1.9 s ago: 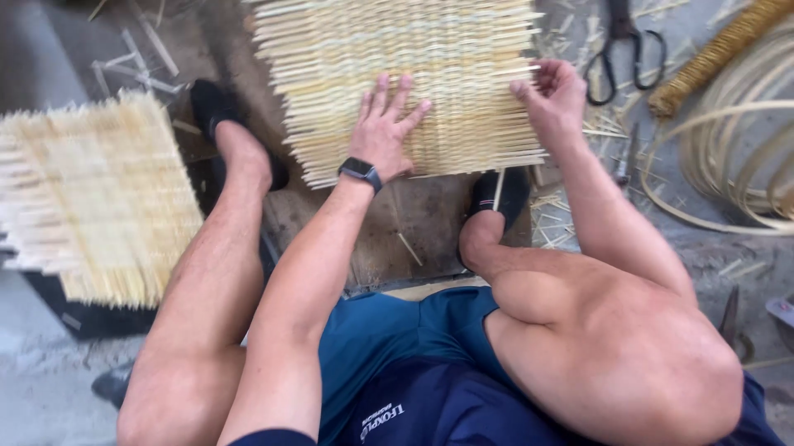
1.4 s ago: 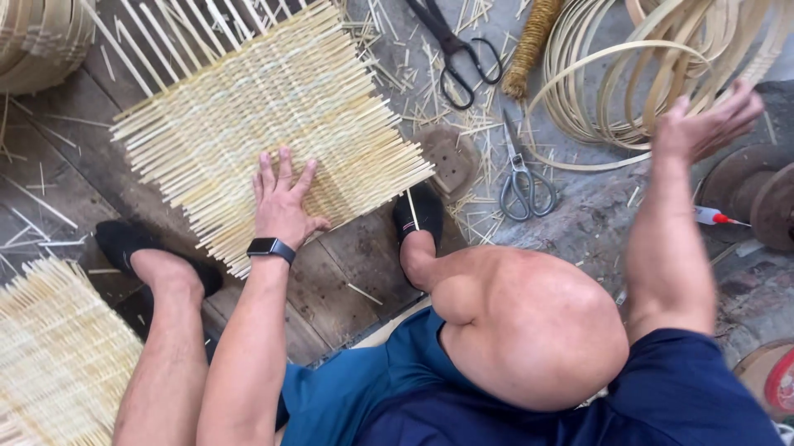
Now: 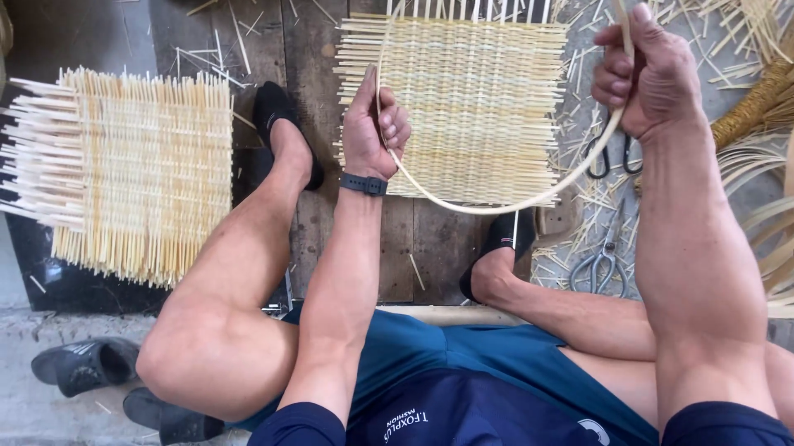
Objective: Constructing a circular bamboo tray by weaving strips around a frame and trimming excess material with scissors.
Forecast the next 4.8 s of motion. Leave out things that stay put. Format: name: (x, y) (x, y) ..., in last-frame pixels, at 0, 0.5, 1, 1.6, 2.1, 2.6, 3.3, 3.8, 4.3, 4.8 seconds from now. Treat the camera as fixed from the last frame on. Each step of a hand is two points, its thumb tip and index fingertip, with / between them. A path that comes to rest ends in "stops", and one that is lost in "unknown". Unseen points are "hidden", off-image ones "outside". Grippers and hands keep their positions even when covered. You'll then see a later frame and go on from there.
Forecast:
bamboo hoop: (502, 87) (495, 113) (550, 175) (531, 176) (496, 79) (445, 68) (436, 117) (451, 102) (453, 110) (448, 111)
left hand: (359, 72)/(381, 96) (383, 82)/(399, 116) (450, 83)/(470, 131) (437, 76)/(446, 120) (346, 55)/(377, 66) (325, 52)/(347, 63) (353, 113)/(352, 102) (371, 110)/(370, 100) (376, 113)/(374, 104) (376, 98)/(370, 76)
right hand: (650, 5)/(615, 45) (564, 59)/(581, 41) (455, 122)/(522, 97) (488, 74)/(547, 95) (634, 25)/(603, 56) (561, 73)/(556, 71) (517, 118)/(523, 111) (529, 113)/(536, 108) (528, 118)/(534, 116) (479, 138)/(502, 107)

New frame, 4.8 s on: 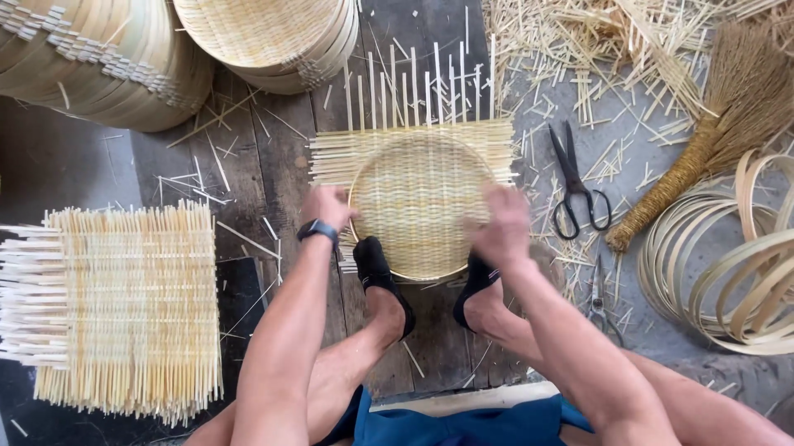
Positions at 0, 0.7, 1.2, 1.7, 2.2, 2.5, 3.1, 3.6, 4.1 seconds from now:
woven bamboo mat: (422, 201) (407, 198) (415, 203) (420, 206) (416, 211) (412, 209) (417, 168) (411, 218) (402, 220)
bamboo hoop: (423, 206) (414, 204) (416, 208) (419, 207) (415, 211) (412, 208) (417, 168) hidden hidden
large black scissors: (574, 186) (574, 186) (574, 186) (574, 186) (574, 186) (574, 186) (574, 186) (574, 186) (550, 210)
left hand: (354, 201)/(346, 183) (401, 141)/(402, 139) (407, 130)/(395, 148) (414, 134)/(393, 152) (357, 157)/(360, 176) (342, 176)/(339, 183) (304, 190)/(323, 192) (334, 200)/(309, 190) (421, 270)/(413, 188)
right hand: (456, 228)/(472, 198) (414, 186)/(408, 165) (442, 140)/(447, 144) (461, 144)/(464, 176) (478, 154)/(482, 169) (534, 219)/(554, 212) (518, 176)/(509, 181) (510, 204)/(507, 198) (543, 237)/(558, 228)

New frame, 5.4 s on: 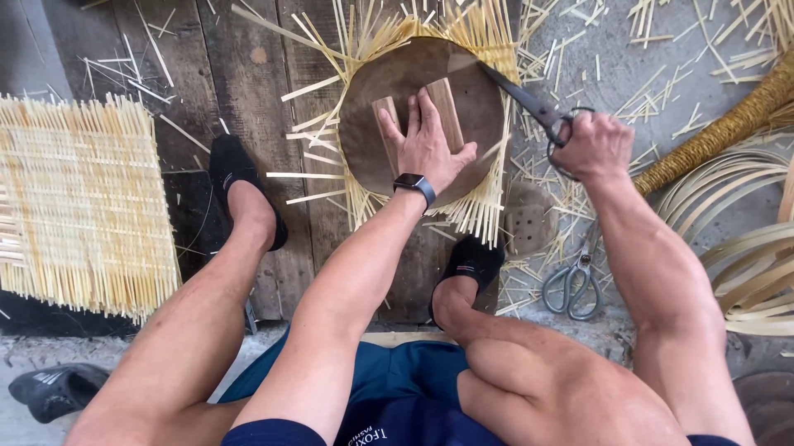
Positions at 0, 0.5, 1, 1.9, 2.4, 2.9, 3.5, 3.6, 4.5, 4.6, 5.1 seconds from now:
round wooden mold with two blocks: (422, 124) (422, 128) (422, 125) (424, 124) (417, 129) (418, 132) (422, 135) (423, 134) (417, 131) (417, 131) (435, 134)
large black scissors: (546, 115) (535, 111) (536, 105) (548, 110) (549, 122) (537, 106) (519, 100) (515, 94) (522, 92) (517, 85) (529, 103)
left hand: (474, 149)/(419, 90) (463, 170)/(433, 90) (448, 182)/(445, 98) (439, 176)/(453, 114) (419, 175)/(447, 140) (409, 191)/(440, 165) (476, 140)/(403, 103) (470, 144)/(402, 102) (511, 190)/(509, 186) (509, 189)/(506, 186) (452, 180)/(444, 90)
right hand: (565, 132)/(579, 142) (557, 124)/(572, 126) (552, 119)/(573, 116) (557, 123)/(577, 130) (560, 127)/(581, 123) (545, 117)/(576, 104) (539, 117)/(562, 107) (541, 112)/(562, 104) (551, 107)/(573, 100) (548, 99)/(571, 105) (552, 126)/(578, 118)

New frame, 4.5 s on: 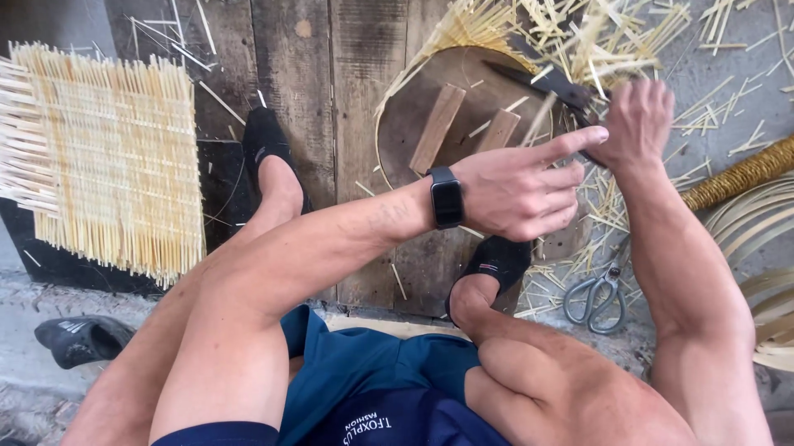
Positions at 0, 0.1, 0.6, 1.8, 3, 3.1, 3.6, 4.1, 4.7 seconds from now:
woven bamboo mat: (462, 126) (462, 126) (474, 129) (472, 140) (467, 147) stops
bamboo hoop: (462, 131) (462, 131) (474, 131) (472, 140) (467, 147) stops
round wooden mold with two blocks: (464, 131) (464, 131) (474, 131) (472, 140) (467, 147) stops
large black scissors: (571, 95) (565, 87) (575, 107) (597, 126) (710, 89) (709, 106) (697, 109) stops
left hand: (555, 200)/(552, 195) (553, 199)/(550, 195) (484, 180)/(491, 87) (481, 205)/(510, 120) (497, 179)/(511, 107) (512, 114)/(506, 66) (534, 89)/(522, 79) (443, 62)/(430, 69) (385, 113)/(386, 113)
right hand: (598, 113)/(623, 108) (596, 105)/(620, 113) (596, 133)/(626, 127) (608, 145)/(621, 147) (657, 107)/(694, 123) (657, 127)/(712, 135) (547, 161)/(552, 157) (544, 173)/(556, 178) (537, 189)/(534, 186)

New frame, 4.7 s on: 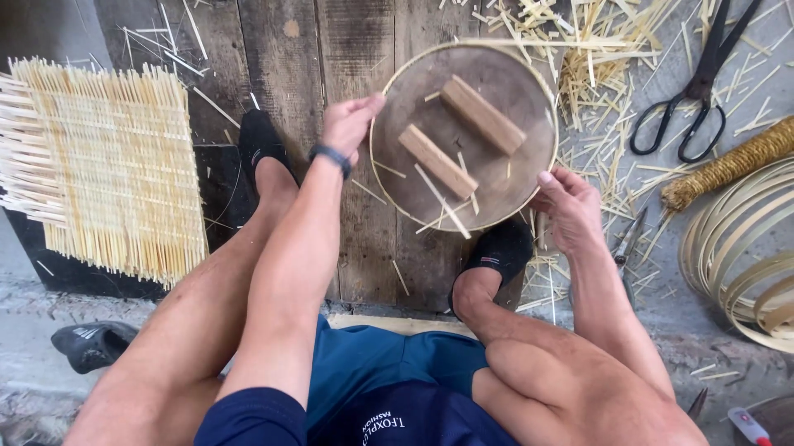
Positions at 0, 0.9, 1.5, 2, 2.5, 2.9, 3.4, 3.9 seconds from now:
woven bamboo mat: (463, 136) (465, 125) (571, 43) (600, 48) (402, 23) (283, 2) (430, 102) (449, 103)
bamboo hoop: (463, 136) (465, 125) (571, 43) (600, 48) (402, 23) (283, 2) (430, 102) (449, 103)
round wooden mold with two blocks: (463, 138) (464, 125) (566, 76) (584, 83) (519, 156) (475, 111) (522, 143) hidden
left hand: (380, 106)/(382, 106) (403, 179)/(410, 179) (522, 101)/(508, 35) (540, 51)/(552, 11) outside outside (353, 5)/(367, 25) (363, 28)/(362, 25)
right hand: (535, 176)/(532, 173) (520, 182)/(520, 177) (512, 99)/(535, 65) (524, 110)/(554, 65) (572, 165)/(574, 133) (508, 138)/(496, 122) (520, 167)/(502, 186) (512, 160)/(515, 165)

